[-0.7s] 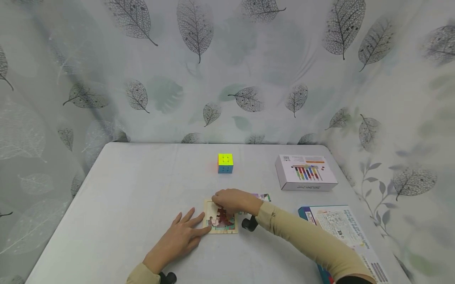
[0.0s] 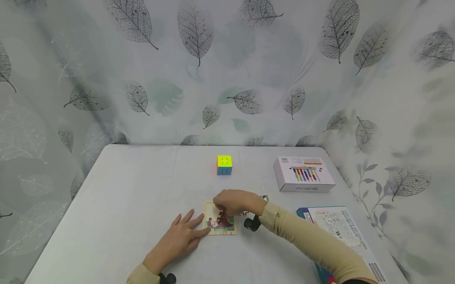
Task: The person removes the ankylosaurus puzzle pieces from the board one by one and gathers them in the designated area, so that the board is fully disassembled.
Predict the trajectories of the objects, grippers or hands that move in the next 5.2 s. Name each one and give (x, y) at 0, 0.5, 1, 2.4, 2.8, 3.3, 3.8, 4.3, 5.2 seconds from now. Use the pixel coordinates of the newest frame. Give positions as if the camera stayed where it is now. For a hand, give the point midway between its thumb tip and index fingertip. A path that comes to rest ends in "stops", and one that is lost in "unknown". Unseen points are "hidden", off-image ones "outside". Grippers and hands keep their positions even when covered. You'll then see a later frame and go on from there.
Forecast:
dark red center puzzle piece: (222, 216) (225, 213) (245, 211) (254, 211) stops
right hand: (226, 213) (229, 211) (247, 206) (254, 203) (253, 204) (252, 203) (240, 207) (233, 217) (233, 218)

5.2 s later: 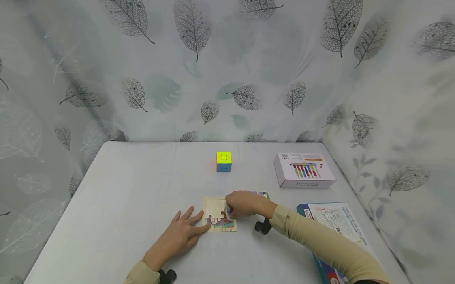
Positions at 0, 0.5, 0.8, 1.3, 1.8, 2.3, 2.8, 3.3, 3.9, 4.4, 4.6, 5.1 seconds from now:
purple and blue edge puzzle piece: (229, 213) (228, 213) (228, 214) (228, 215) (227, 213) (239, 208) (263, 206) stops
right hand: (233, 215) (233, 215) (232, 215) (232, 216) (233, 214) (244, 209) (263, 205) (268, 204) (269, 205) (269, 205) (268, 201) (262, 199)

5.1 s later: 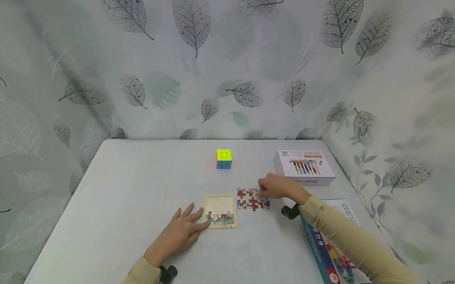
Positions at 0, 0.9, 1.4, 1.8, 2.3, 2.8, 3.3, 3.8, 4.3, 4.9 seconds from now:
green and brown corner puzzle piece: (211, 217) (211, 217) (211, 217) (211, 217) (211, 217) (210, 218) (212, 218) (217, 208) (236, 204) (244, 208)
right hand: (262, 196) (213, 219) (212, 223) (212, 222) (212, 222) (211, 221) (211, 218) (220, 205) (235, 200) (245, 206)

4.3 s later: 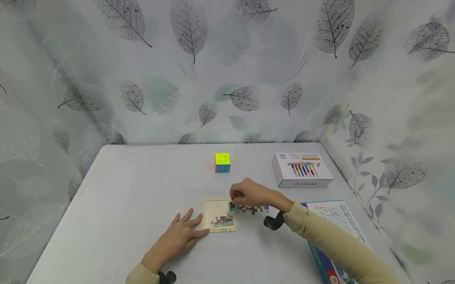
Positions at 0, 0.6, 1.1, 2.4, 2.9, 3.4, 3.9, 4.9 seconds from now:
green and brown corner puzzle piece: (235, 207) (242, 211) (242, 222) stops
right hand: (234, 203) (244, 209) (244, 218) (240, 214) (222, 215) (218, 219) (219, 221) (220, 223)

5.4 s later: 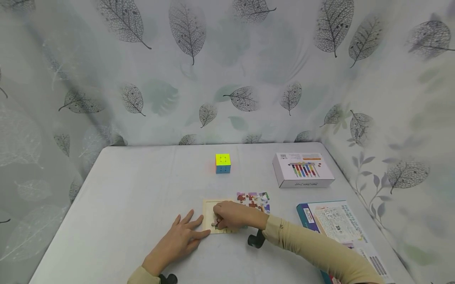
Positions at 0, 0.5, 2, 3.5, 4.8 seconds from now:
pink and brown edge puzzle piece: (218, 223) (228, 217) (256, 221) hidden hidden
right hand: (220, 225) (231, 219) (258, 221) (225, 224) (226, 226)

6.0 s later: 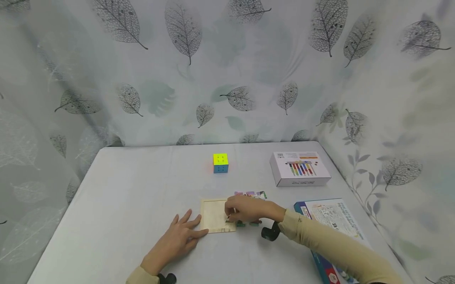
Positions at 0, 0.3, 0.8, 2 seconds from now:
teal corner puzzle piece: (232, 217) (245, 214) (263, 218) (265, 219)
right hand: (231, 220) (243, 214) (265, 216) (264, 216)

